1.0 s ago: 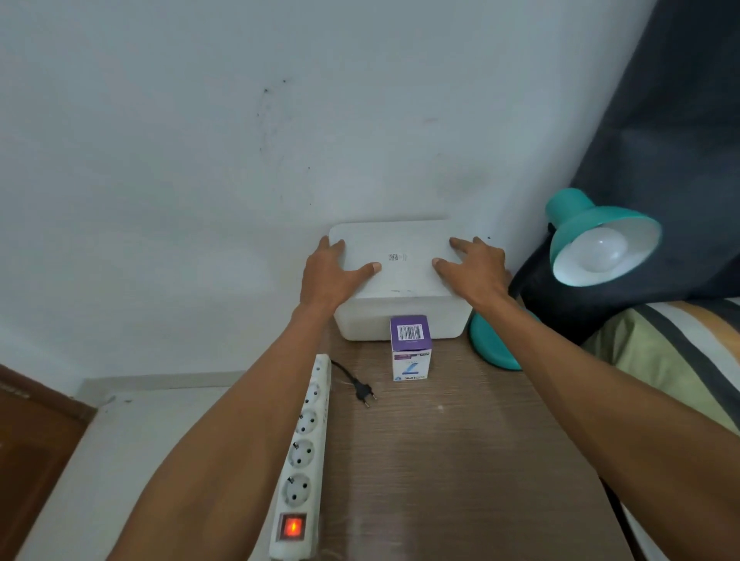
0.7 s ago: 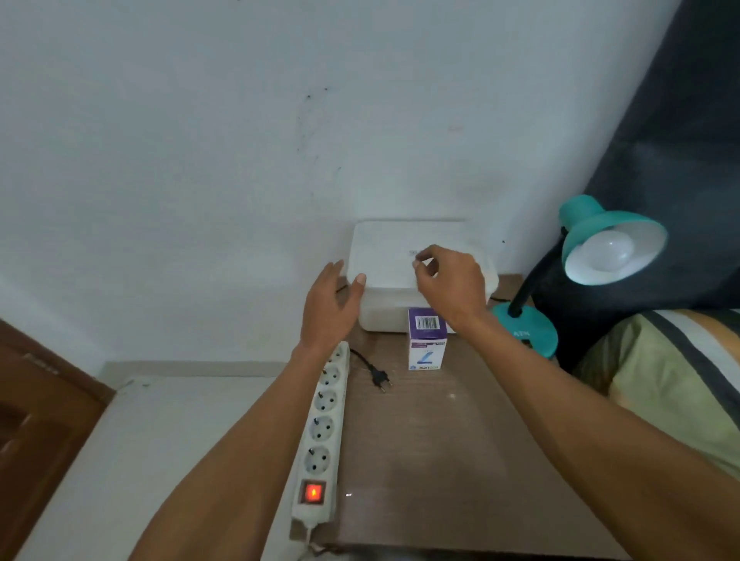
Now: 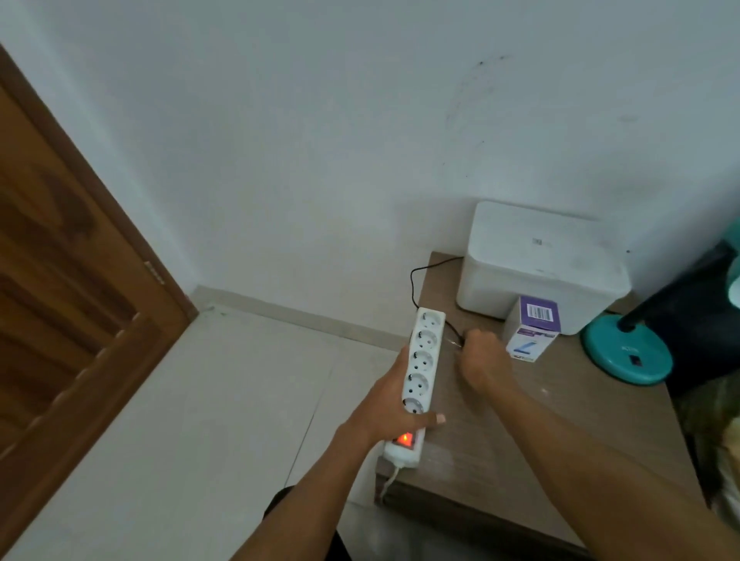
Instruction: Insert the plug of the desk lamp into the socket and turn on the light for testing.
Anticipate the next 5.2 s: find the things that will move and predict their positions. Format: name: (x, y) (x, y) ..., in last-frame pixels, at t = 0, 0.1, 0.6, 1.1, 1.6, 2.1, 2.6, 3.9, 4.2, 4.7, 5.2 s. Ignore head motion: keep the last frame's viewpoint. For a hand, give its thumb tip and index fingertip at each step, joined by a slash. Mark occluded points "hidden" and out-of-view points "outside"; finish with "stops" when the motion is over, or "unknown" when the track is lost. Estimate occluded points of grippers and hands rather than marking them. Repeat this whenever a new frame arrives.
black lamp plug: (457, 339) (454, 337) (438, 327) (430, 335) (428, 337) stops
left hand: (449, 418)/(424, 347) (449, 423)/(422, 348) (447, 421)/(422, 349) (445, 418)/(419, 355) (443, 419)/(419, 354) (439, 425)/(409, 343) (578, 449)/(563, 400) (621, 375)/(612, 344) (621, 375)/(612, 345) (621, 374)/(612, 345) (634, 385)/(619, 350)
right hand: (466, 344)/(464, 348) (465, 346)/(463, 348) (434, 324)/(440, 321) (423, 336)/(428, 335) (422, 338)/(425, 341) (452, 375)/(458, 358) (613, 459)/(631, 436) (629, 384)/(638, 360) (629, 383)/(639, 357) (629, 382)/(638, 358) (619, 389)/(639, 361)

